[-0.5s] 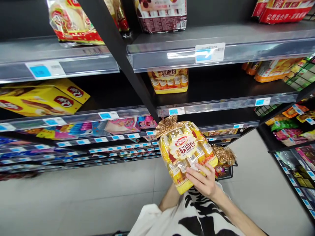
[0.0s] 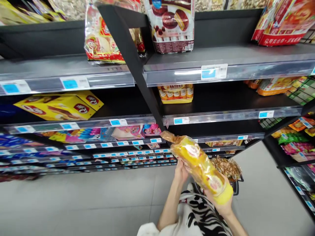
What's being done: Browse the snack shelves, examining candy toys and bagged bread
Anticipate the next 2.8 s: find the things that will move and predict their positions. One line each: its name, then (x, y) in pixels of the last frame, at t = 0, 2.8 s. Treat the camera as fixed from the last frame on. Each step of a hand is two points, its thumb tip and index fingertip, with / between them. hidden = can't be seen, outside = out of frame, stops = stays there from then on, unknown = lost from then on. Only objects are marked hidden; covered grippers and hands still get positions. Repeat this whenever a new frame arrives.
yellow bread bag with gold top: (201, 168) (204, 86)
right hand: (206, 189)/(213, 175) (203, 89)/(214, 78)

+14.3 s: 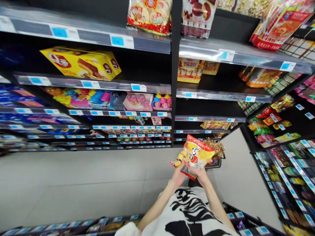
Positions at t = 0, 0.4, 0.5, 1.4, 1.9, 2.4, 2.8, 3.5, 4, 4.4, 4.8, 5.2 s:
red and yellow candy bag: (195, 156) (194, 166) (195, 165) (196, 167) (195, 167) (194, 166) (194, 166) (193, 165) (195, 166) (193, 168) (183, 159) (185, 163)
left hand: (183, 160)/(188, 157) (184, 166)/(187, 164) (183, 166)/(185, 163) (183, 169)/(185, 163) (183, 169)/(185, 163) (181, 168)/(183, 163) (182, 168)/(183, 163) (181, 168)/(180, 162) (188, 183)/(190, 165) (185, 178)/(188, 164) (183, 173)/(182, 165) (185, 180)/(188, 170)
right hand: (190, 168)/(193, 157) (193, 172)/(195, 166) (192, 173)/(195, 167) (199, 169)/(199, 169) (199, 168)/(197, 168) (200, 166)/(197, 164) (203, 166)/(198, 165) (203, 164)/(199, 163) (204, 165)/(199, 164) (195, 167)/(196, 160) (195, 170)/(193, 167) (194, 164)/(193, 161)

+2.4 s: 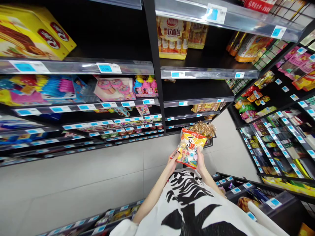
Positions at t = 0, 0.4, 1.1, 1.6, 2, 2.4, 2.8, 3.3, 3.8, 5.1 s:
red and yellow candy bag: (190, 148) (191, 148) (190, 148) (192, 149) (190, 150) (179, 144) (182, 147) (187, 147) (187, 147) (196, 149)
left hand: (179, 153)/(180, 148) (179, 153)/(180, 148) (179, 152)/(177, 147) (187, 164)/(187, 148) (184, 161)/(185, 148) (182, 157)/(179, 150) (185, 163)/(185, 153) (177, 154)/(176, 149) (176, 154)/(176, 150) (181, 159)/(180, 151)
right hand: (197, 147)/(193, 146) (199, 147)/(194, 147) (200, 145)/(195, 145) (200, 146)/(195, 145) (192, 149)/(192, 143) (192, 152)/(190, 149) (191, 146)/(190, 144) (194, 144)/(196, 138) (194, 143)/(196, 138) (204, 138)/(203, 135)

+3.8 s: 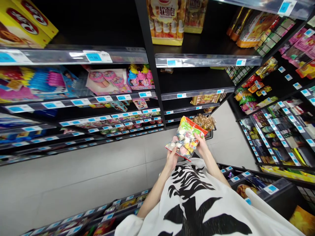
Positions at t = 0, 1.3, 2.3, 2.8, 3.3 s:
red and yellow candy bag: (187, 139) (196, 140) (193, 140) (184, 142) hidden
left hand: (176, 146)/(175, 143) (181, 151)/(180, 143) (178, 153)/(178, 148) (186, 162)/(183, 151) unknown
right hand: (193, 135)/(195, 130) (204, 129)/(202, 126) (203, 125)/(200, 124) (201, 126)/(190, 126) (187, 139)/(179, 134)

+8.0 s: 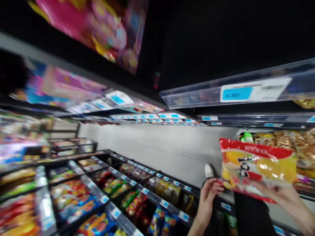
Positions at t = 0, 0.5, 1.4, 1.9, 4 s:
red and yellow candy bag: (256, 170) (220, 91) hidden hidden hidden
yellow bread bag with gold top: (281, 141) (281, 141) (281, 141) (281, 141) (304, 177)
left hand: (216, 188)/(218, 181) (217, 210)/(222, 210) (214, 207)/(220, 209) (215, 206)/(220, 209) unknown
right hand: (254, 178)/(261, 168) (221, 89)/(230, 81) unknown

